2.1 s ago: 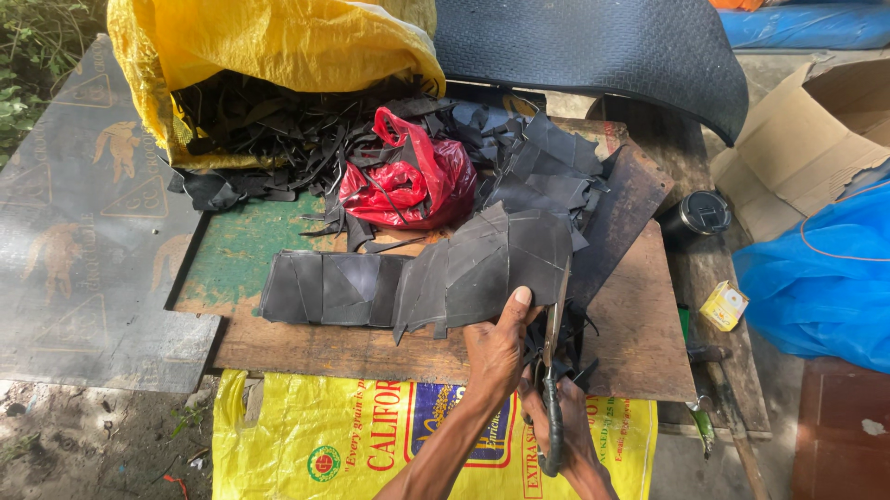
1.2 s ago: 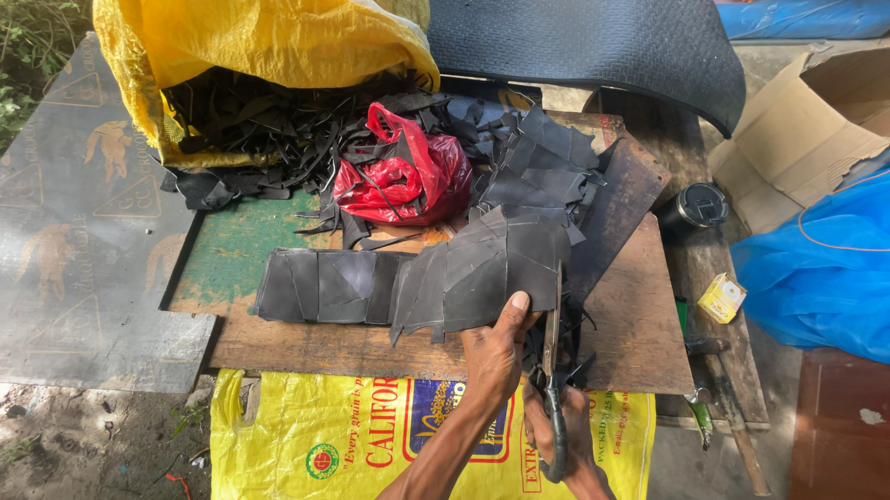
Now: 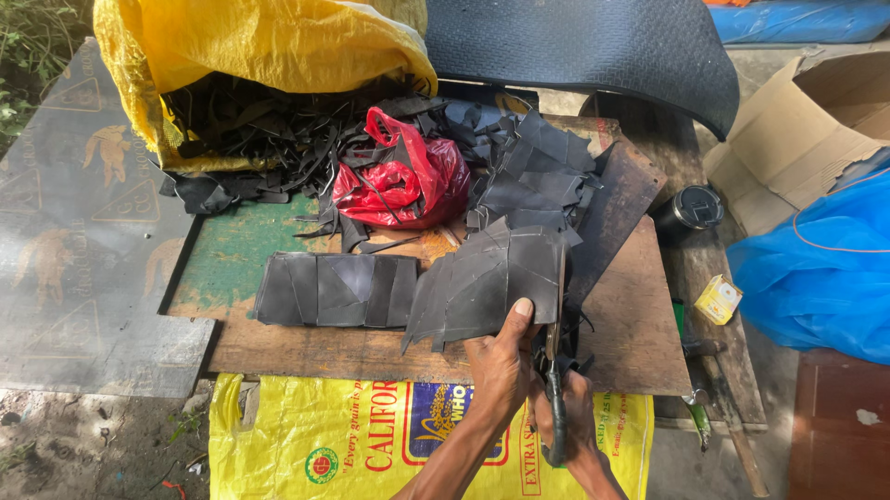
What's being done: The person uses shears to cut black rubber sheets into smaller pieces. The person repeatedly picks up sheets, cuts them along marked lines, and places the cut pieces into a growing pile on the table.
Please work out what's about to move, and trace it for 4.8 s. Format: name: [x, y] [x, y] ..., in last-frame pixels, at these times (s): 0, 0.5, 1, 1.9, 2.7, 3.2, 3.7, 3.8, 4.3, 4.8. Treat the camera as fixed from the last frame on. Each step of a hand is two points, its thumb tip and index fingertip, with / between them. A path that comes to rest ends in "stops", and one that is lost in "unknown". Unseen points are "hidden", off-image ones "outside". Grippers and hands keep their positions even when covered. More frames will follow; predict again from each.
black-handled metal shears: [553, 367] [566, 371] [596, 384] [552, 399] [540, 395] [543, 394] [545, 404] [545, 405] [548, 405] [551, 392]
black patchwork rubber sheet: [488, 282] [490, 295] [533, 294] [483, 247] [497, 261] [500, 260] [501, 265] [501, 265] [499, 265] [505, 259]
left hand: [524, 306]/[510, 284] [538, 323]/[527, 305] [567, 333]/[553, 302] [499, 299]/[495, 283] [521, 311]/[514, 297] [521, 310]/[516, 301] [522, 318]/[516, 307] [519, 319]/[514, 308] [495, 292]/[496, 273] [503, 306]/[508, 290]
right hand: [535, 380]/[535, 396] [543, 379]/[541, 398] [566, 383]/[560, 407] [520, 418]/[527, 432] [511, 406]/[516, 416] [524, 412]/[529, 434] [525, 422]/[530, 442] [526, 424]/[529, 441] [532, 423]/[536, 444] [527, 401]/[526, 410]

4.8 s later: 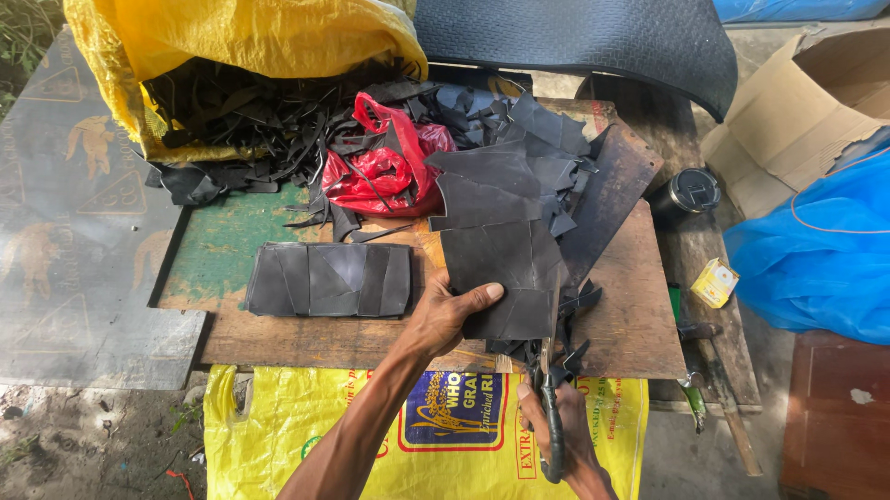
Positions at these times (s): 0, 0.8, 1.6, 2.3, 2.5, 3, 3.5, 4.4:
black patchwork rubber sheet: [499, 244] [498, 260] [485, 251] [484, 247] [486, 249] [498, 257] [498, 263] [510, 293]
left hand: [497, 292]/[502, 275] [494, 299]/[497, 279] [476, 284]/[483, 256] [474, 285]/[482, 256] [478, 284]/[485, 255] [491, 298]/[499, 277] [489, 301]/[497, 279] [500, 327]/[507, 301]
right hand: [522, 387]/[522, 396] [525, 400]/[529, 416] [526, 400]/[534, 418] [525, 396]/[535, 417] [525, 396]/[533, 416] [521, 385]/[525, 387] [527, 392]/[528, 407] [532, 392]/[532, 412]

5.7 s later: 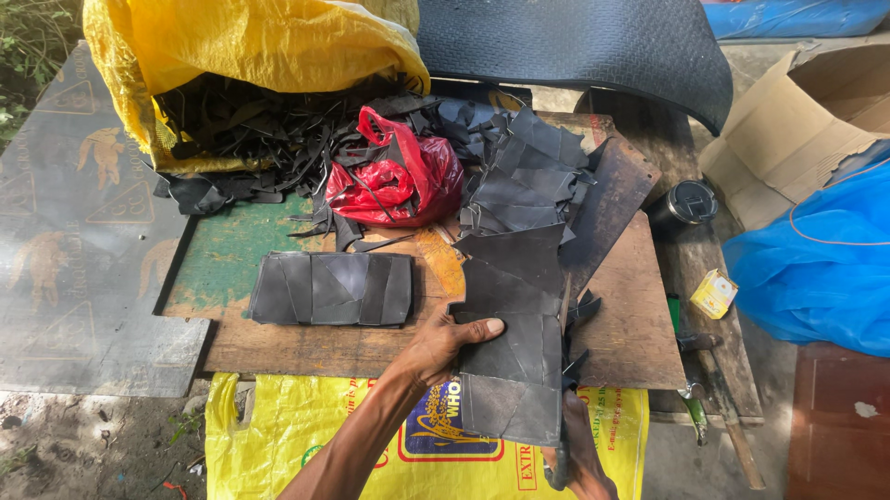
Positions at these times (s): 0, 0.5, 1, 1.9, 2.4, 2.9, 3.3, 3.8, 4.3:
black-handled metal shears: [562, 385] [564, 384] [556, 382] [558, 384] [566, 383] [571, 386] [564, 369] [566, 372] [593, 359]
black patchwork rubber sheet: [510, 333] [510, 335] [504, 333] [505, 336] [515, 352] [504, 359] [513, 371] stops
left hand: [498, 324]/[497, 297] [499, 326]/[499, 304] [490, 325]/[491, 301] [490, 326]/[488, 302] [503, 343]/[510, 318] [492, 338]/[497, 324] [501, 352]/[506, 337] [502, 356]/[507, 337] [496, 360]/[504, 339]
right hand: [548, 406]/[539, 405] [537, 406]/[531, 403] [536, 406]/[536, 403] [528, 408]/[528, 412] [556, 388]/[535, 382] [539, 410]/[542, 399] [549, 393]/[544, 388] [551, 393]/[543, 394] [571, 373]/[559, 386]

